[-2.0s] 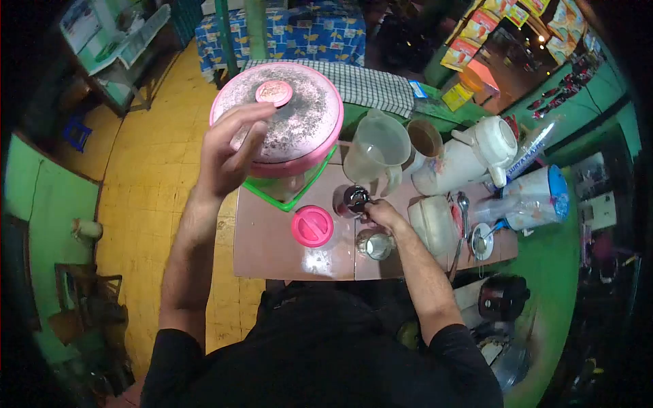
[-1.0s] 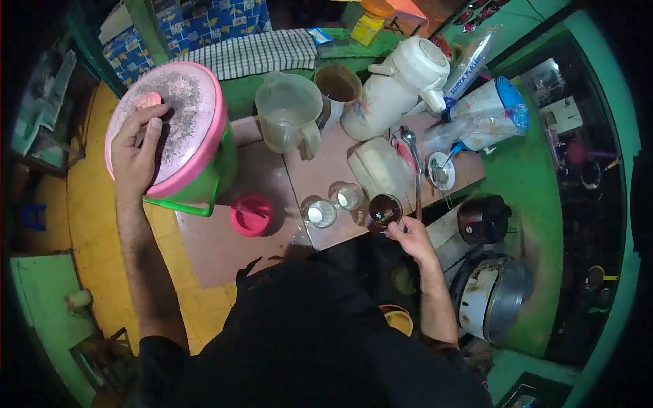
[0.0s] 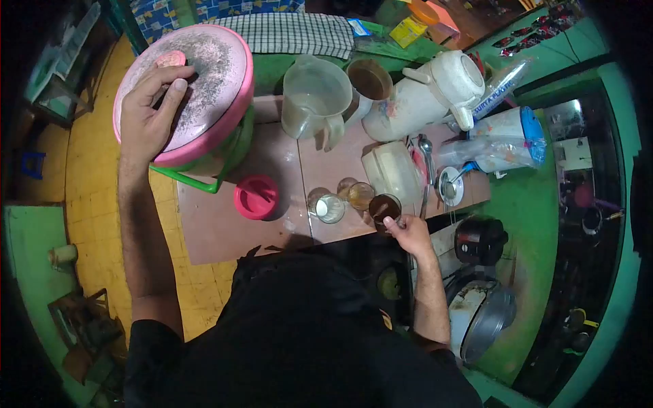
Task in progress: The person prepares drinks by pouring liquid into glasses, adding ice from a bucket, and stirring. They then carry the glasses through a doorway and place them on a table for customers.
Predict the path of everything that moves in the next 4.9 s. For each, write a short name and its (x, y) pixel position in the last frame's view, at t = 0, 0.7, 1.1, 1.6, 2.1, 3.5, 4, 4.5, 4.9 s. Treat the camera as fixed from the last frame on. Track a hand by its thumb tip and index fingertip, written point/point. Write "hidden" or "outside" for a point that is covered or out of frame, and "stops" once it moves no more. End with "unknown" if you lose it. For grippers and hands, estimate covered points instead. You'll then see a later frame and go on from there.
glass mug with tea bag: (385, 211) (386, 213) (353, 218) (347, 215) (344, 214) (374, 214) (379, 207) (381, 206) (373, 221)
left hand: (182, 78)/(189, 67) (184, 79)/(190, 68) (183, 82)/(188, 69) (183, 84)/(187, 69) (183, 84)/(188, 70) (345, 239)/(348, 223) (342, 224)/(348, 213) (302, 248)/(308, 236) (306, 248)/(313, 231)
right hand: (384, 217)/(396, 225) (392, 220)/(391, 231) (355, 229)/(376, 236) (345, 226)/(372, 229) (342, 224)/(372, 229) (388, 243)/(360, 237) (369, 235)/(357, 228) (377, 233)/(367, 226) (364, 241)/(372, 242)

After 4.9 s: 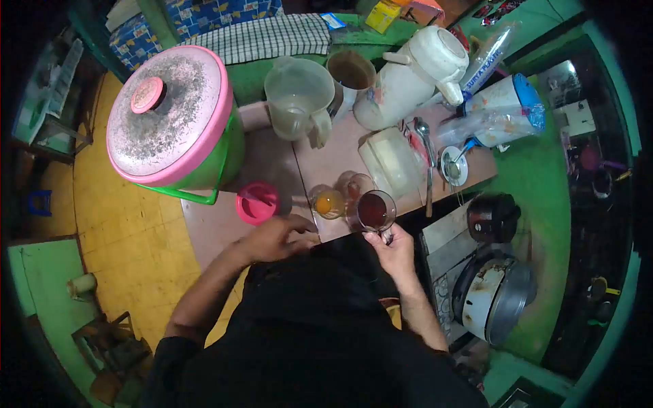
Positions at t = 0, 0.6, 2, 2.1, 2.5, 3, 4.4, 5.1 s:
glass mug with tea bag: (373, 211) (358, 218) (351, 212) (354, 212) (381, 205) (379, 197) (368, 208) (353, 212)
left hand: (307, 246)/(312, 229) (151, 104)/(153, 93) (162, 111)/(165, 104) stops
right hand: (366, 233)/(375, 233) (366, 231)/(379, 233) (354, 221)/(375, 222) (358, 223)/(375, 226) (385, 211)/(396, 221) (382, 203)/(402, 206) (371, 214)/(387, 220) (354, 221)/(373, 224)

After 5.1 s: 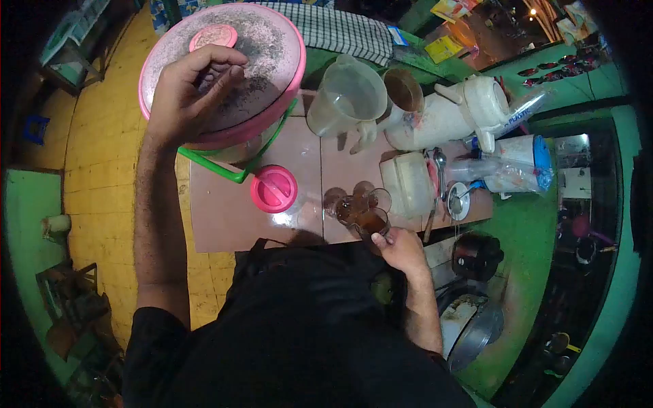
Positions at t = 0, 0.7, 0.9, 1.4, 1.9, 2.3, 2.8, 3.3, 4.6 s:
glass mug with tea bag: (371, 223) (334, 148) (306, 146) (296, 138) stops
pink plastic spoon: hidden hidden hidden hidden (468, 108) (459, 105) (500, 125) (474, 112) (401, 180)
left hand: (238, 69)/(241, 59) (237, 71)/(240, 63) (239, 68)/(240, 63) (221, 62)/(220, 62) (211, 42)/(201, 42) (220, 38)/(209, 35) (205, 41)/(196, 37) (203, 39)/(195, 36) (223, 44)/(212, 30)
right hand: (374, 233)/(388, 239) (349, 169)/(340, 174) (309, 150)/(305, 148) (389, 187)/(384, 187) (478, 122)/(480, 119) (465, 102)/(466, 101) (508, 110)/(503, 111) (479, 109)/(480, 108) (418, 194)/(417, 194)

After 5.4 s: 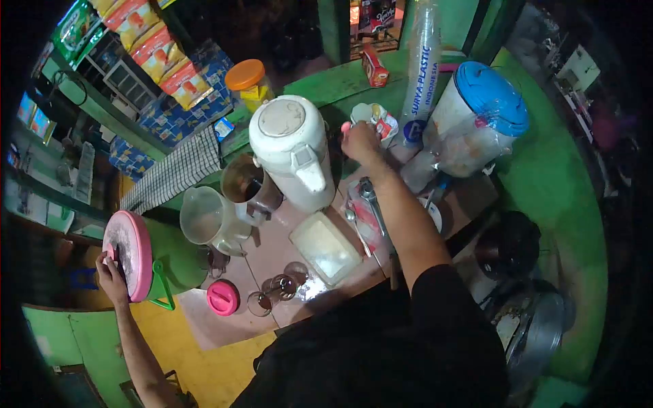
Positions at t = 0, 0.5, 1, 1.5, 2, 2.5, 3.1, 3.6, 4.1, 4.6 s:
pink plastic spoon: (347, 129) (333, 139) hidden hidden hidden hidden hidden hidden hidden hidden
small metal spoon: hidden hidden (367, 113) (308, 216) (261, 303) (260, 300) (264, 298) (267, 296) stops
left hand: (107, 255)/(105, 250) (107, 256)/(105, 251) (106, 254)/(105, 248) (106, 258)/(103, 250) (107, 260)/(102, 252) (110, 264)/(103, 255) (113, 268)/(111, 258) stops
right hand: (345, 131)/(351, 129) (358, 132)/(360, 131) (386, 106)/(388, 102) (257, 368)/(252, 358) (251, 302)/(255, 298) (254, 300)/(261, 300) (258, 298)/(262, 297) (262, 296)/(266, 294) (259, 297)/(263, 294) (262, 293)/(264, 284)

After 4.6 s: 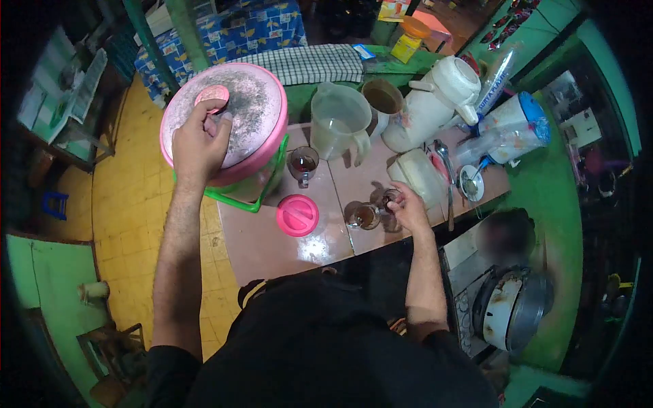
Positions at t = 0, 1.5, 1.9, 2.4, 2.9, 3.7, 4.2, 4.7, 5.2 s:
small metal spoon: (392, 200) (397, 200) (398, 199) (396, 200) (397, 199) (403, 197) (402, 197) (409, 197) (410, 197)
left hand: (227, 116)/(222, 104) (227, 116)/(221, 104) (227, 116)/(221, 105) (227, 116)/(222, 104) (226, 117)/(220, 109) (368, 206)/(366, 199) (366, 209)/(361, 203) (368, 206)/(364, 202) (372, 205)/(365, 204)
right hand: (386, 200)/(386, 192) (401, 192)/(400, 193) stops

